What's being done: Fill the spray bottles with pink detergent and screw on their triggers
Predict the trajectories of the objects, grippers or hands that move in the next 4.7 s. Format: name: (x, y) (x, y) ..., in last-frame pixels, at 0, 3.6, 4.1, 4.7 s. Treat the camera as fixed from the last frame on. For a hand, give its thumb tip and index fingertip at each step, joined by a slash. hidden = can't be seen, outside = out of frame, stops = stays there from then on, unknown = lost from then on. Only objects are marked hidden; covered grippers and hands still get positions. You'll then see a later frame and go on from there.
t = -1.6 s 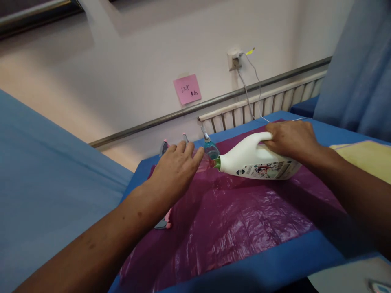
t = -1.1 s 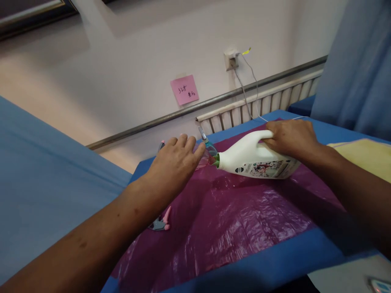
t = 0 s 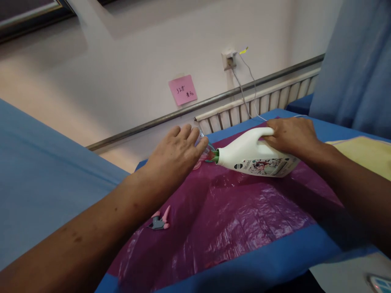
white detergent jug: (258, 155) (211, 180) stops
clear pink spray bottle: (203, 152) hidden (212, 183) (211, 182)
pink and grey spray trigger: (160, 221) (150, 176) (215, 133) (208, 157)
right hand: (261, 135)/(268, 133) (152, 182)/(141, 180) (203, 146)/(204, 135) (197, 170)/(197, 162)

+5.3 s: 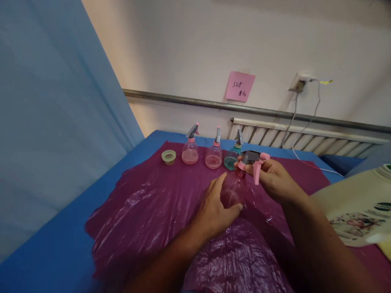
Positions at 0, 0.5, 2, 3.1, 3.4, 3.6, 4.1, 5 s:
pink and grey spray trigger: (252, 161) (253, 164) (241, 163) (236, 156) (235, 156) (235, 155) (240, 158) (241, 154)
right hand: (242, 170)/(238, 162) (243, 174)/(236, 168) (235, 171)/(237, 169) (242, 164)/(238, 169) (238, 165)/(237, 167) (237, 165)/(237, 166) (233, 168)/(236, 165) (246, 161)/(238, 163)

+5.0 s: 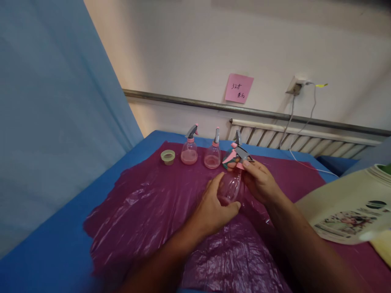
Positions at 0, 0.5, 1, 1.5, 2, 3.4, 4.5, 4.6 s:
pink and grey spray trigger: (239, 155) (248, 150) (250, 151) (246, 153) (245, 155) (242, 154) (249, 160) (249, 160)
left hand: (237, 204)/(226, 174) (229, 187)/(237, 184) (224, 184)/(240, 189) (237, 195)/(229, 180) (230, 201)/(223, 176) (226, 195)/(220, 173) (229, 197)/(225, 176) (229, 198)/(226, 176)
right hand: (243, 161)/(236, 163) (252, 160)/(241, 158) (255, 161)/(241, 162) (246, 164)/(241, 163) (240, 164)/(237, 163) (243, 158)/(240, 162) (239, 159)/(240, 164) (239, 159)/(240, 165)

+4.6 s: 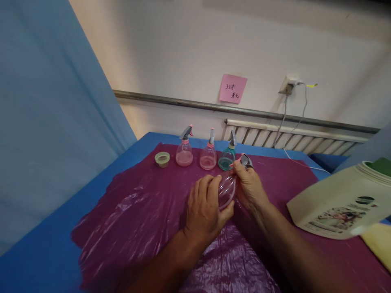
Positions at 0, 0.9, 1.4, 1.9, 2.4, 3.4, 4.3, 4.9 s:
clear pink spray bottle: (225, 190) (221, 185) (217, 183) (254, 166) (254, 161) (258, 161) stops
pink and grey spray trigger: (244, 161) (239, 157) (236, 153) (267, 140) (261, 140) (264, 143) stops
clear green spray bottle: (227, 160) (227, 160) (227, 160) (227, 160) (227, 160) (227, 160) (232, 200) (233, 201)
green and grey spray trigger: (233, 139) (233, 139) (233, 139) (233, 139) (233, 139) (233, 139) (243, 171) (241, 177)
left hand: (225, 200)/(221, 178) (222, 196)/(215, 174) (223, 195)/(209, 169) (219, 194)/(217, 177) (219, 196)/(221, 196) (221, 200)/(223, 201) unknown
right hand: (234, 161)/(236, 166) (233, 162)/(238, 170) (228, 162)/(233, 163) (261, 148)/(263, 146) (257, 144)/(259, 146) (230, 150)/(236, 142) (230, 185)/(235, 182) (239, 188)/(244, 181)

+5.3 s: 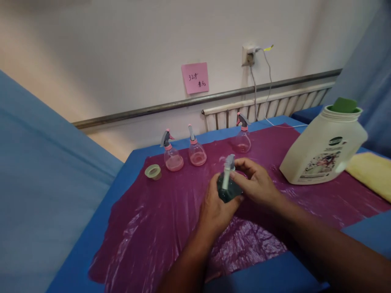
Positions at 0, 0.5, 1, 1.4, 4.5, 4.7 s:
white detergent jug: (324, 146) (324, 146) (324, 146) (324, 146) (315, 149) (303, 146)
clear green spray bottle: (228, 187) (230, 188) (231, 188) (231, 189) (213, 174) (213, 176)
green and grey spray trigger: (229, 168) (237, 169) (238, 161) (257, 157) (158, 257) (158, 257)
left hand: (241, 197)/(225, 174) (244, 197)/(227, 176) (245, 199)/(228, 176) (242, 203)/(227, 177) (223, 181)/(203, 163) (222, 182)/(202, 163)
right hand: (228, 174)/(228, 168) (227, 181)/(225, 167) (230, 177)/(228, 166) (242, 168)/(244, 161) (329, 147)/(320, 150) (321, 139)/(315, 141)

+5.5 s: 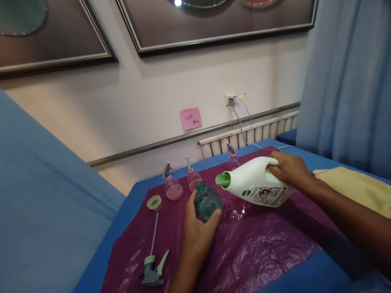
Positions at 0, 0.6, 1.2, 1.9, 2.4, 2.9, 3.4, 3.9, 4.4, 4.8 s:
clear green spray bottle: (207, 203) (205, 202) (203, 201) (201, 203) (199, 206) (199, 207) (199, 206) (200, 205) stops
right hand: (268, 164)/(271, 165) (270, 163)/(275, 164) (268, 163)/(274, 164) (265, 165)/(269, 163) (263, 166)/(267, 164) (262, 166)/(265, 165) (260, 167)/(264, 165) stops

